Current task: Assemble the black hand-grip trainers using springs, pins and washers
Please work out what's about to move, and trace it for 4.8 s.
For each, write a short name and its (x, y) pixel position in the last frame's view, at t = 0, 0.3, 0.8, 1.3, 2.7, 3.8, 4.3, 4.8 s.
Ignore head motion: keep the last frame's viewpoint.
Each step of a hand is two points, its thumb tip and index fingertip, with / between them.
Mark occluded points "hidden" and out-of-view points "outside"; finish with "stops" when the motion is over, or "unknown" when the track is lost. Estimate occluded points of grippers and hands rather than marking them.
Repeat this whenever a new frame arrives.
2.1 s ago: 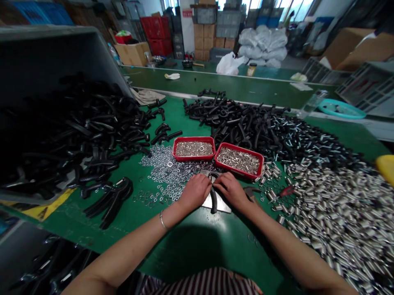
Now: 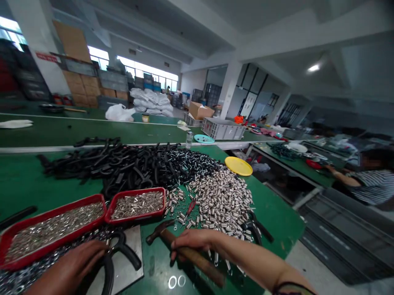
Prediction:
black hand-grip trainer: (117, 252) (95, 267) (95, 267) (95, 267) (115, 269) hidden hidden hidden
wooden-handled claw hammer: (175, 245) (162, 243) (130, 241) (159, 234) (134, 234) hidden (149, 274) (155, 277)
left hand: (95, 248)/(107, 243) (46, 225)/(44, 228) (49, 222)/(53, 221) (108, 240)/(111, 241) (109, 276)/(116, 265) unknown
right hand: (174, 248)/(179, 255) (166, 257)/(173, 263) (134, 247)/(142, 250) (155, 241)/(159, 253) (130, 239)/(140, 244) unknown

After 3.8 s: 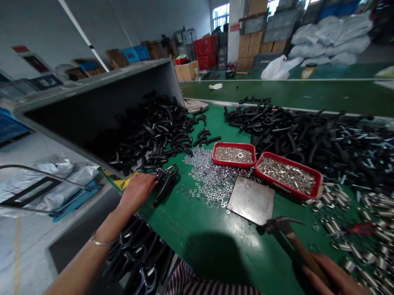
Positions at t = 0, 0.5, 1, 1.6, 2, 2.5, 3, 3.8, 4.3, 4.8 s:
black grip handle with spring slot: hidden hidden hidden hidden hidden hidden hidden (191, 148) (265, 212) (248, 217)
silver coil spring: hidden hidden hidden (325, 209) (288, 214) (288, 217) (284, 207) (300, 223) (300, 213) (257, 196)
left hand: (157, 183)/(157, 180) (184, 166)/(185, 168) (200, 169)/(198, 171) (294, 211)/(291, 211) (288, 207)/(285, 209) (285, 212)/(282, 213) (274, 207)/(277, 208) (197, 149)/(195, 145) (276, 211)/(272, 199) (259, 200)/(256, 205)

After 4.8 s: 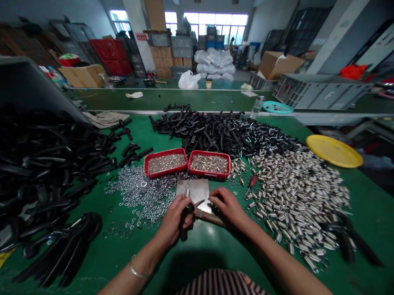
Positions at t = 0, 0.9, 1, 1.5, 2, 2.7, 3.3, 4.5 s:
black grip handle with spring slot: (185, 217) (193, 199) (194, 199) (193, 199) (157, 187) (196, 197) (197, 198) (195, 204)
silver coil spring: (188, 193) (191, 185) (191, 185) (185, 180) (141, 171) (185, 179) (191, 179) (188, 193)
left hand: (189, 197)/(190, 201) (195, 184)/(195, 185) (195, 184)/(195, 185) (194, 182)/(196, 185) (148, 166)/(149, 173) (191, 178)/(194, 181) (197, 181)/(198, 186) (192, 190)/(194, 192)
right hand: (213, 197)/(211, 198) (200, 192)/(199, 194) (200, 193)/(201, 194) (201, 198)/(194, 189) (248, 157)/(247, 156) (204, 189)/(202, 181) (205, 193)/(203, 196) (200, 194)/(197, 212)

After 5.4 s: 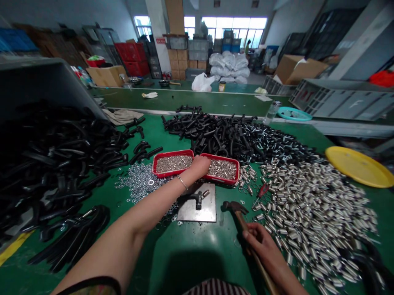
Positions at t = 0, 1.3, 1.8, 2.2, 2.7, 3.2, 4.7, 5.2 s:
wooden-handled claw hammer: (245, 229) (230, 207) (228, 201) (247, 219) (247, 224) (235, 209) (231, 204) (231, 204)
black grip handle with spring slot: (195, 197) (197, 201) (197, 197) (190, 197) (190, 197) (196, 198) (200, 207) (215, 215)
silver coil spring: (206, 193) (205, 194) (205, 194) (205, 194) (205, 194) (205, 195) (212, 204) (228, 211)
left hand: (207, 166)/(208, 168) (201, 193)/(198, 194) (200, 211)/(197, 181) (217, 216)/(223, 215) (229, 219)/(229, 219) (197, 188)/(196, 191) (204, 220)/(198, 192) (197, 147)/(197, 145)
right hand: (246, 231)/(246, 230) (230, 216)/(225, 202) (225, 207)/(221, 190) (244, 217)/(247, 202) (247, 217)/(249, 202) (232, 210)/(233, 194) (211, 200)/(209, 200) (229, 209)/(224, 207)

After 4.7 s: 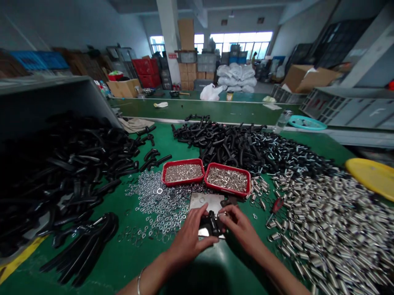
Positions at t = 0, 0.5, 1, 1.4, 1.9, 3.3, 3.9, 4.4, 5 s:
black grip handle with spring slot: (209, 221) (226, 232) (225, 237) (228, 258) (225, 236) (207, 229) (202, 222) stops
black grip handle with hooked head: hidden hidden (180, 152) (193, 203) (207, 229) (204, 209) (199, 209) (199, 209) (205, 206)
silver coil spring: (222, 219) (240, 228) (234, 221) (229, 214) (223, 208) (213, 212) stops
left hand: (215, 237)/(208, 206) (205, 157)/(206, 154) (185, 150)/(186, 141) (195, 209)/(194, 201) (213, 202)/(217, 208) (209, 206)/(206, 206) (216, 176)/(215, 177) (197, 188)/(199, 189) (206, 207)/(203, 209)
right hand: (222, 216)/(220, 215) (242, 227)/(236, 224) (241, 225)/(233, 223) (229, 228)/(221, 233) (224, 209)/(226, 214) (215, 202)/(215, 198) (221, 177)/(220, 178) (229, 200)/(225, 199) (218, 202)/(219, 205)

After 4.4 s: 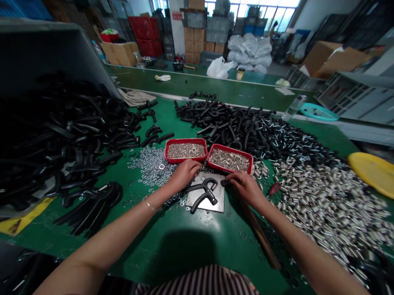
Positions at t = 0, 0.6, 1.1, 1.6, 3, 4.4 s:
wooden-handled claw hammer: (247, 211) (247, 211) (247, 211) (240, 197) (250, 216) (250, 216)
red-handled awl: (273, 189) (273, 189) (273, 189) (273, 189) hidden (208, 178)
black grip handle with hooked head: (200, 186) (206, 184) (206, 184) (209, 184) (210, 192) (209, 200)
silver coil spring: (213, 187) (213, 187) (213, 190) (213, 188) (204, 179) hidden
left hand: (200, 165)/(202, 167) (208, 184)/(204, 185) (206, 201)/(211, 189) (205, 200)/(210, 188) (197, 190)/(197, 179) (201, 195)/(199, 183)
right hand: (231, 179)/(226, 178) (219, 180)/(220, 183) (235, 194)/(241, 192) (238, 201)/(233, 190) unknown

